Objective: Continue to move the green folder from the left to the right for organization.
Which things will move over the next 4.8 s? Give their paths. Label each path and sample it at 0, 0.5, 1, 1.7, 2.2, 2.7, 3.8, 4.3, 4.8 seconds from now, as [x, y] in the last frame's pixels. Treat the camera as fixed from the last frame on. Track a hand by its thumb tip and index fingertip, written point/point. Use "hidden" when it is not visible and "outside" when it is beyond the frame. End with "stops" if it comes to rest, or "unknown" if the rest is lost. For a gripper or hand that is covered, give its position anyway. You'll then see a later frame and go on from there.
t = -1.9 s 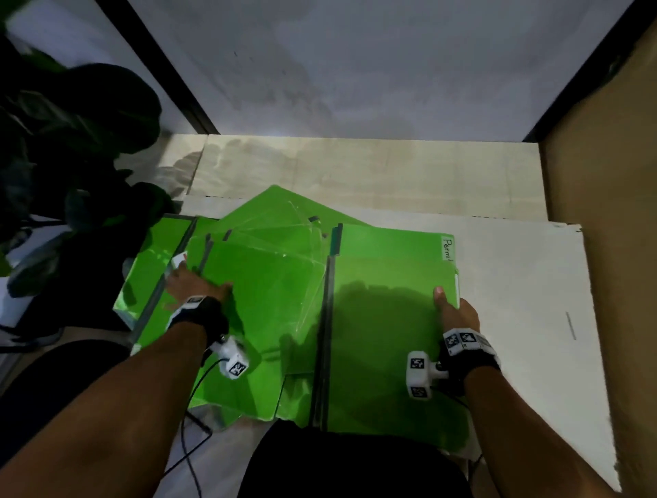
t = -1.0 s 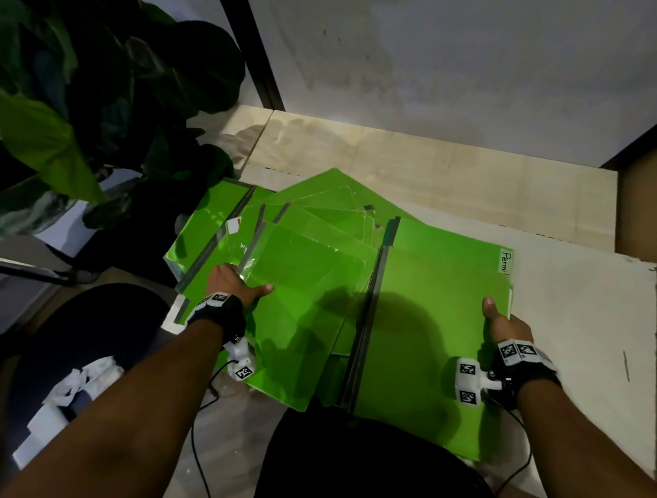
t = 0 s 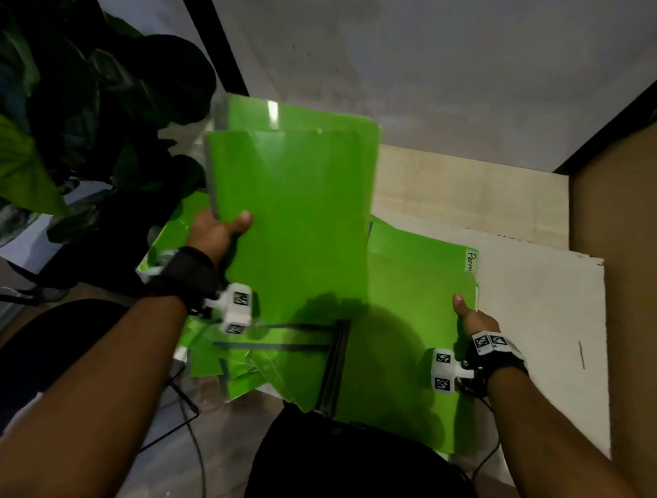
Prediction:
glossy green folders: [291, 221] [405, 343] [404, 347] [407, 344] stops
green folders with blue H.R label: hidden [275, 268] [275, 268] [275, 268] [276, 278] [268, 260] [275, 260] [267, 256] [257, 159]
left hand: [252, 214]/[245, 210] [366, 329]/[342, 307] [401, 276]/[404, 246] [356, 277]/[343, 240] [242, 307]/[184, 322] [184, 282]/[176, 286] [226, 308]/[203, 331] [230, 298]/[237, 314] [198, 167]/[178, 145]
right hand: [455, 291]/[458, 323] [487, 294]/[473, 324] [461, 293]/[457, 315] [460, 298]/[459, 310] [460, 298]/[476, 313] [461, 299]/[480, 318] [462, 295]/[474, 321] [465, 298]/[480, 322] [465, 299]/[480, 319]

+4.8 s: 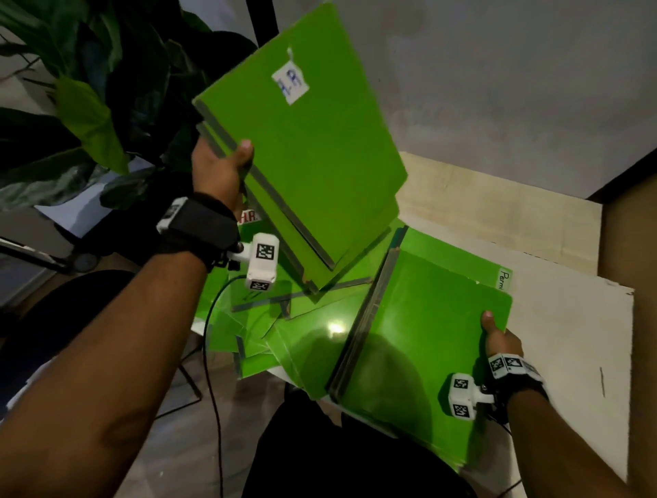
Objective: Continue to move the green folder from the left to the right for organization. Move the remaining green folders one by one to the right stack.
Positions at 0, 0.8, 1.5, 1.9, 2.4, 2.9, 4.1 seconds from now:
green folders with blue H.R label: [306, 144] [425, 322] [420, 352] [421, 352] [426, 349] stops
green folders with red H.R. label: [282, 279] [282, 279] [282, 279] [282, 279] [290, 256] [286, 260] [302, 250]
left hand: [249, 148]/[235, 125] [381, 257]/[376, 237] [410, 275]/[400, 246] [411, 273]/[389, 242] [315, 285]/[307, 259] [247, 296]/[204, 297] [277, 248]/[249, 250]
right hand: [484, 310]/[497, 334] [509, 314]/[489, 331] [488, 311]/[479, 328] [498, 311]/[485, 333] [494, 307]/[486, 338] [494, 303]/[483, 341] [498, 309]/[492, 340]

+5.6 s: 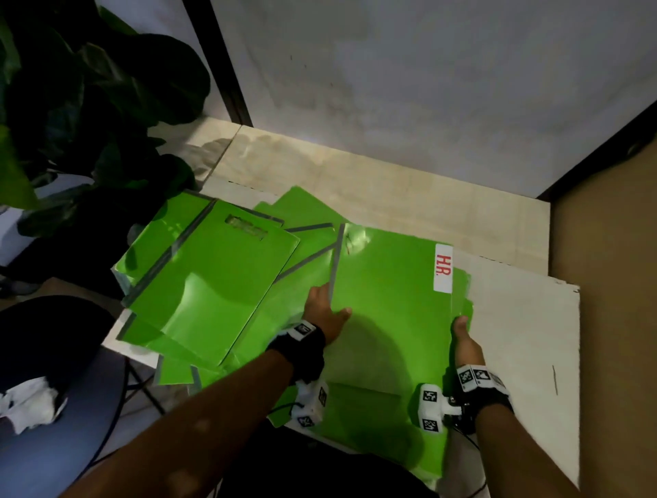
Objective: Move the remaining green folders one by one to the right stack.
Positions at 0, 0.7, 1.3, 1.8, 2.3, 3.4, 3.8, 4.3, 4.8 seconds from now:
green folders with red H.R. label: [390, 313] [400, 311] [400, 310] [402, 339] [394, 352] [403, 352] stops
green folders with torn label: [214, 282] [214, 282] [214, 282] [214, 282] [214, 282] [230, 284] [240, 290] [277, 302] [293, 300]
left hand: [349, 308]/[328, 285] [377, 275]/[374, 237] [372, 264]/[374, 224] [374, 302]/[383, 252] [366, 293]/[369, 257] [247, 300]/[215, 278] [210, 309]/[165, 286] [225, 299]/[211, 280] [250, 298]/[232, 280]
right hand: [459, 314]/[447, 343] [450, 315]/[451, 336] [450, 318]/[444, 334] [450, 319]/[441, 333] [450, 320]/[445, 334] [458, 321]/[450, 338] [459, 323]/[453, 342] [470, 327]/[459, 349] [490, 336]/[477, 362]

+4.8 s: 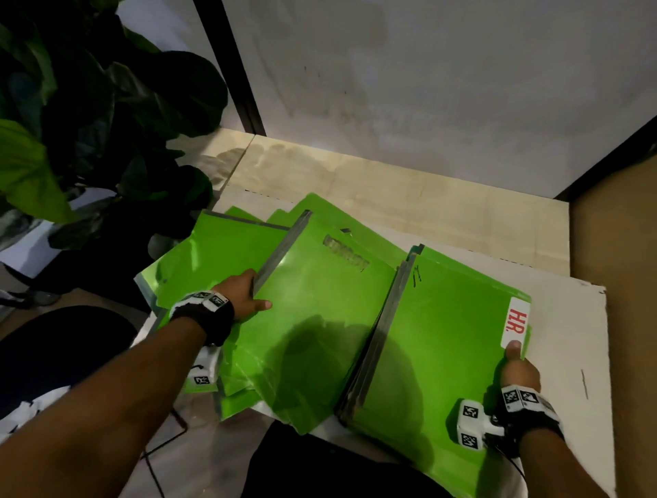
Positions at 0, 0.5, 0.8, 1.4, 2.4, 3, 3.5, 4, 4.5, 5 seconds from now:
green folders with torn label: [313, 306] [317, 313] [292, 289] [287, 279] [426, 356] [442, 358] stops
green folders with grey spines: hidden hidden hidden hidden [280, 264] [280, 264] [313, 294] [308, 310] [296, 225] [405, 293]
left hand: [271, 305]/[253, 288] [301, 277]/[284, 262] [279, 249]/[263, 231] [260, 235]/[252, 218] [394, 310]/[380, 292] [322, 315]/[303, 278] [304, 251]/[296, 233] [301, 278]/[291, 236] [284, 201]/[267, 177] [377, 268]/[361, 250]
right hand: [515, 340]/[502, 366] [516, 343]/[507, 363] [515, 341]/[504, 362] [515, 341]/[503, 357] [520, 333]/[496, 357] [499, 337]/[508, 357] stops

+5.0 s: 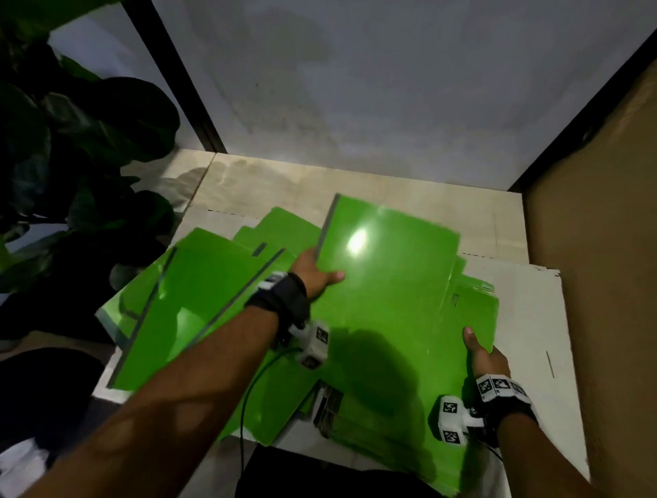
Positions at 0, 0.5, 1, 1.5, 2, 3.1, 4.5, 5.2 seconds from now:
green folders with grey spines: [375, 298] [420, 359] [417, 358] [417, 358] [417, 358] hidden hidden hidden
green folders with grey spines: [267, 354] [267, 354] [277, 337] [268, 343] [212, 344] [407, 359] [414, 368] [414, 368]
green folders with grey spines: hidden hidden hidden hidden hidden [191, 284] [210, 297] [226, 296]
left hand: [344, 276]/[327, 260] [383, 328]/[358, 293] [265, 316]/[234, 285] [238, 302]/[223, 287] [191, 329]/[151, 325] [367, 319]/[350, 304] [181, 329]/[174, 321] [195, 309]/[182, 311]
right hand: [464, 327]/[476, 345] [477, 319]/[483, 349] [468, 324]/[483, 348] [468, 323]/[478, 351] [467, 322]/[483, 352] [490, 322]/[477, 353] [472, 322]/[491, 354] [468, 315]/[490, 358]

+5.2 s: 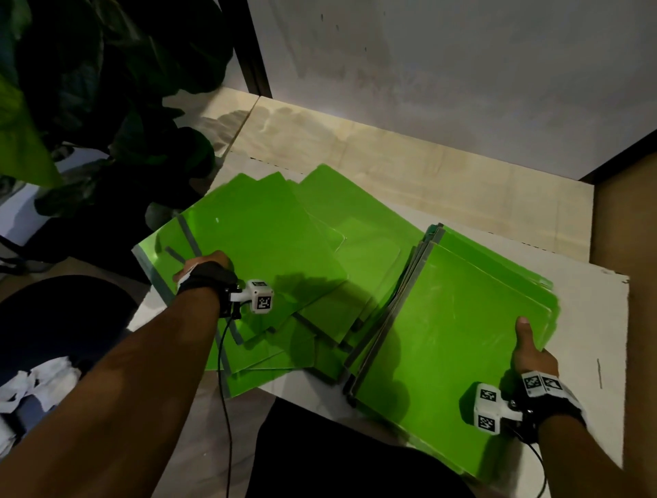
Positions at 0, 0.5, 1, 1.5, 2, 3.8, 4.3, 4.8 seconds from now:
green folders with grey spines: [262, 252] [281, 226] [423, 281] [445, 331] [458, 351] stops
green folders with grey spines: [349, 267] [349, 267] [349, 267] [349, 267] [349, 267] [266, 271] [291, 275] [322, 192]
left hand: [231, 260]/[217, 260] [230, 197]/[229, 206] [376, 227]/[371, 224] [409, 287]/[382, 255] [343, 270]/[306, 256] [228, 278]/[206, 283] [277, 287]/[249, 276] [263, 166]/[254, 159]
right hand: [527, 310]/[533, 356] [525, 313]/[532, 355] [526, 318]/[531, 352] [540, 319]/[520, 346] [519, 319]/[535, 351] stops

